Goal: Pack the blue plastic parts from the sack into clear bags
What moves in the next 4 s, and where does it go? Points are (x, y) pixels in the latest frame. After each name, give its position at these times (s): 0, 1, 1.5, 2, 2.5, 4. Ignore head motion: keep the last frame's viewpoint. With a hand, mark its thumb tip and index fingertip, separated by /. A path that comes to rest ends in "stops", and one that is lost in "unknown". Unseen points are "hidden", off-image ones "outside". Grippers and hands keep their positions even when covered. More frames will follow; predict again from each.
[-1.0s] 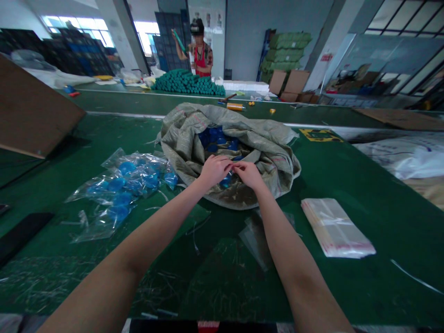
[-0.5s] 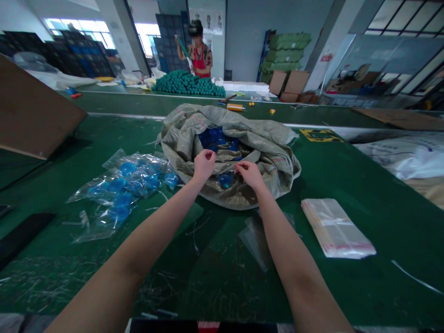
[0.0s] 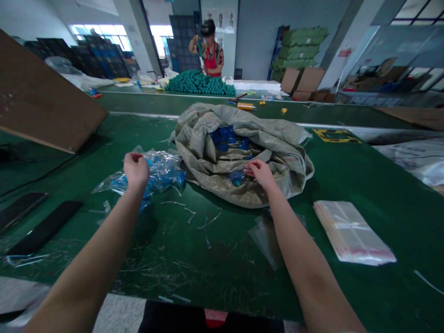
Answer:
left hand: (144, 161)/(145, 157) (222, 164)/(223, 158) (232, 161)/(231, 160) (232, 161)/(232, 160) (231, 162)/(232, 162) (244, 164)/(245, 166)

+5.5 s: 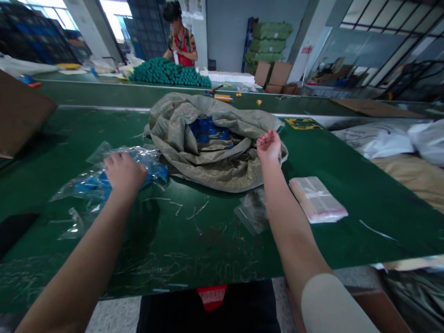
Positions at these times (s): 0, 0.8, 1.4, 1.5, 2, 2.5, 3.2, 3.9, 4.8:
round blue plastic part: hidden hidden hidden (209, 130) (229, 151) (261, 184) (217, 166) (213, 162) (227, 170)
clear plastic bag: hidden (257, 210) (257, 210) (260, 211) (269, 204) (273, 182) (226, 182) (225, 177) (234, 176)
left hand: (143, 164)/(138, 156) (241, 170)/(245, 169) (219, 135)/(212, 138) (217, 127)/(209, 130) (261, 205)/(262, 204) (268, 174)/(265, 188) (232, 172)/(228, 175) (230, 166)/(223, 164) (241, 168)/(235, 179)
right hand: (273, 130)/(269, 132) (262, 199)/(261, 199) (271, 216)/(270, 211) (273, 214)/(270, 211) (300, 209)/(292, 204) (287, 212)/(280, 202) (252, 207)/(252, 202) (247, 169)/(246, 173) (244, 172)/(244, 174)

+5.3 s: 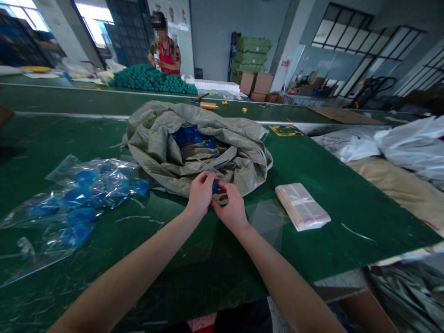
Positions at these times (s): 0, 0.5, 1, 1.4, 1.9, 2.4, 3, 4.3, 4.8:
round blue plastic part: (215, 186) (219, 196) (223, 189) (223, 187) (222, 190) (223, 190) (226, 189) (225, 189) (231, 182)
clear plastic bag: (214, 194) (203, 170) (210, 183) (211, 190) (214, 195) (215, 195) (219, 192) (219, 188) (228, 181)
left hand: (216, 175)/(218, 180) (210, 175)/(206, 183) (213, 189)/(210, 193) (213, 188)/(210, 194) (216, 185)/(211, 191) (218, 185)/(212, 191) (218, 185)/(213, 188) (215, 181)/(214, 183) (226, 190)/(219, 191)
right hand: (211, 197)/(216, 186) (217, 202)/(217, 190) (221, 192)/(221, 185) (219, 192)/(222, 183) (217, 197)/(221, 187) (221, 194)/(220, 184) (224, 190)/(227, 186) (221, 192)/(222, 184) (232, 184)/(237, 181)

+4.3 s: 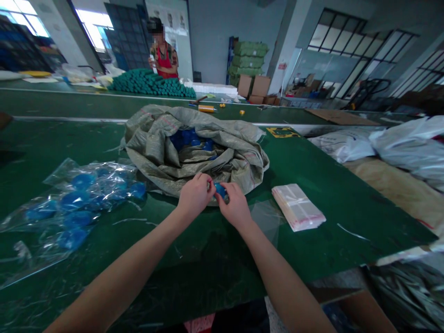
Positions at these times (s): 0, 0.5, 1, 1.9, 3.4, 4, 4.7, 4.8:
round blue plastic part: (221, 191) (226, 184) (224, 184) (222, 186) (187, 175) (187, 176) (192, 175) (193, 178)
clear plastic bag: (215, 190) (224, 183) (222, 181) (222, 183) (187, 173) (188, 175) (193, 170) (194, 172)
left hand: (211, 183)/(210, 184) (221, 191)/(215, 193) (221, 192)/(217, 195) (217, 192)/(215, 194) (188, 164)/(186, 167) (189, 165)/(187, 168) (193, 162)/(190, 165) (194, 161)/(192, 165)
right hand: (217, 194)/(218, 186) (227, 185)/(232, 183) (224, 186)/(228, 181) (224, 182)/(228, 183) (189, 182)/(185, 172) (195, 175)/(194, 176) (202, 176)/(200, 178) (204, 174)/(202, 176)

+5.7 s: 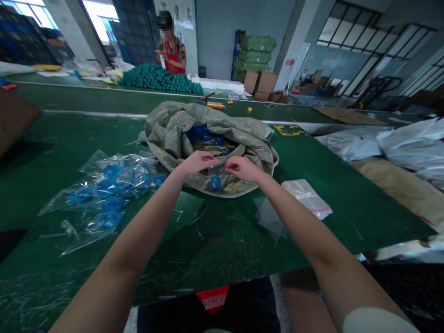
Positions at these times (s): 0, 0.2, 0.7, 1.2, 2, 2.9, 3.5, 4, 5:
round blue plastic part: (216, 182) (215, 182) (215, 182) (215, 180) (218, 179) (227, 176) stops
clear plastic bag: (217, 175) (217, 175) (217, 174) (216, 173) (220, 174) (227, 168) stops
left hand: (219, 163)/(216, 165) (218, 168)/(217, 164) (216, 166)/(214, 163) (215, 163)/(211, 161) (223, 159)/(222, 159) (225, 158)/(226, 156) (232, 159)/(231, 160) (231, 159)/(229, 160) (181, 148)/(183, 149)
right hand: (226, 170)/(227, 171) (226, 168)/(226, 167) (224, 165)/(225, 162) (224, 161)/(225, 162) (228, 161)/(226, 161) (233, 159)/(231, 161) (233, 160)/(231, 160) (233, 160)/(230, 162) (235, 159)/(235, 160)

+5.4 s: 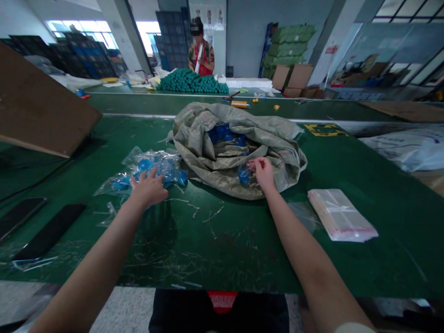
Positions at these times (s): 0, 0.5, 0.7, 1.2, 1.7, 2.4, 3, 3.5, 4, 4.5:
left hand: (167, 185)/(163, 177) (209, 168)/(212, 169) (238, 160)/(237, 157) (240, 158)/(239, 159) (239, 159)/(239, 155) (239, 159)/(239, 157) (239, 159)/(240, 156) (240, 159)/(239, 160) stops

